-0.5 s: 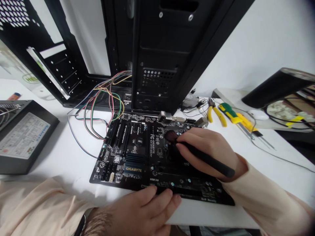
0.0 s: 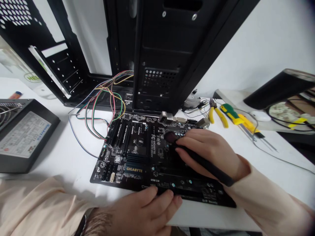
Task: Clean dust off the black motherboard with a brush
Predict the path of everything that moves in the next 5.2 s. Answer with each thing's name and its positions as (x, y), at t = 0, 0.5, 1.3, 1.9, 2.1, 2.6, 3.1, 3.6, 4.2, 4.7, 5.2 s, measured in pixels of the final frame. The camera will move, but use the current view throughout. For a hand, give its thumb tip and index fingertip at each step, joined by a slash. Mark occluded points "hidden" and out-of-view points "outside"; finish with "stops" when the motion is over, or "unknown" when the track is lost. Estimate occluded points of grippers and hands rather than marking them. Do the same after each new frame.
black makeup brush: (197, 157) (211, 166) (229, 167) (164, 142) (165, 148) (182, 152) (174, 156) (171, 159) (174, 159) (177, 159) (176, 164)
left hand: (168, 228)/(167, 220) (170, 226)/(168, 220) (168, 227)/(170, 217) (167, 231)/(161, 218) (166, 229)/(162, 217) (166, 225)/(166, 217) stops
right hand: (178, 146)/(176, 148) (181, 157)/(183, 164) (192, 168)/(198, 182) (140, 136)/(141, 139) (144, 142)/(144, 141) (160, 139)/(161, 145) (160, 143)/(165, 151) (154, 148)/(156, 150) (153, 151)/(150, 152) (159, 146)/(162, 153) (156, 153)/(156, 157)

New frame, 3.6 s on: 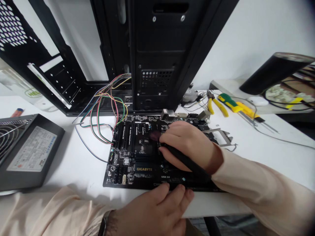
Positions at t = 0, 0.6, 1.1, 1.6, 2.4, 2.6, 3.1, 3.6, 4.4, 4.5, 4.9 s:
black makeup brush: (178, 155) (182, 154) (185, 154) (185, 159) (185, 160) (196, 166) (187, 165) (196, 167) (200, 169) (202, 169) (198, 160)
right hand: (161, 146)/(163, 148) (160, 149)/(158, 151) (166, 143)/(169, 150) (163, 151)/(164, 155) (167, 148)/(175, 157) (167, 148)/(174, 158) (167, 149)/(176, 159) (167, 154)/(175, 163) (170, 157)/(183, 168) (170, 157)/(182, 169) (174, 149)/(188, 161)

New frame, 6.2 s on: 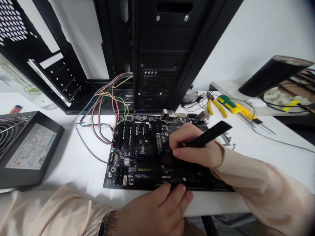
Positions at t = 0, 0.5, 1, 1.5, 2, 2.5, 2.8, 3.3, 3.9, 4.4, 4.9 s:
black makeup brush: (197, 142) (202, 140) (180, 149) (163, 151) (163, 155) (162, 152) (165, 156) (164, 154) (164, 152) (169, 151) (161, 151)
right hand: (170, 152)/(183, 159) (172, 145)/(177, 150) (157, 157)/(162, 151) (159, 153)/(150, 151) (160, 160)/(149, 156) (159, 157)/(149, 154) (162, 161)/(151, 159) (161, 158)/(150, 156) (163, 161)/(150, 156) (165, 159)/(153, 155) (159, 158)/(149, 153)

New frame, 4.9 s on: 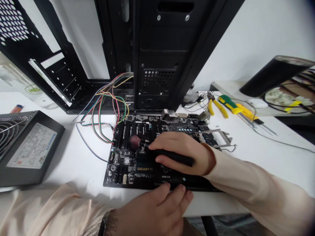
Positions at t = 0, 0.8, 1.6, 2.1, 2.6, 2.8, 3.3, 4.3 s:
black makeup brush: (161, 151) (166, 158) (158, 150) (158, 152) (158, 144) (160, 138) (157, 151) (163, 144)
right hand: (159, 158)/(149, 153) (162, 165)/(152, 161) (156, 156)/(145, 148) (158, 158)/(147, 149) (155, 150)/(147, 142) (156, 143)/(149, 134) (156, 160)/(146, 149) (160, 154)/(149, 142)

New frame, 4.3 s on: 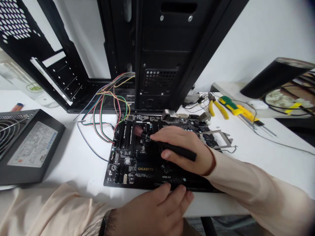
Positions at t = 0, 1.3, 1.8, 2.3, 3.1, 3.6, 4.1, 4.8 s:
black makeup brush: (164, 144) hidden outside (283, 217) (300, 215) (265, 194) (268, 194) (272, 194)
left hand: (183, 222)/(181, 211) (179, 226)/(179, 211) (173, 225)/(179, 213) (174, 225)/(180, 213) (172, 226)/(179, 214) (173, 226)/(181, 214) (174, 226)/(181, 215) (176, 227)/(182, 214)

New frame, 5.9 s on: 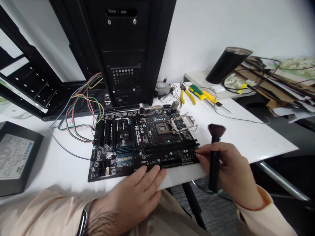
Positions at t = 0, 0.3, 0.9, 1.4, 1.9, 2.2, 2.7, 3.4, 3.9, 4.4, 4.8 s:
black makeup brush: (215, 158) (214, 158) (210, 160) (206, 161) (204, 160) (205, 160) (203, 160) (205, 161) (212, 159) (212, 160) (209, 161)

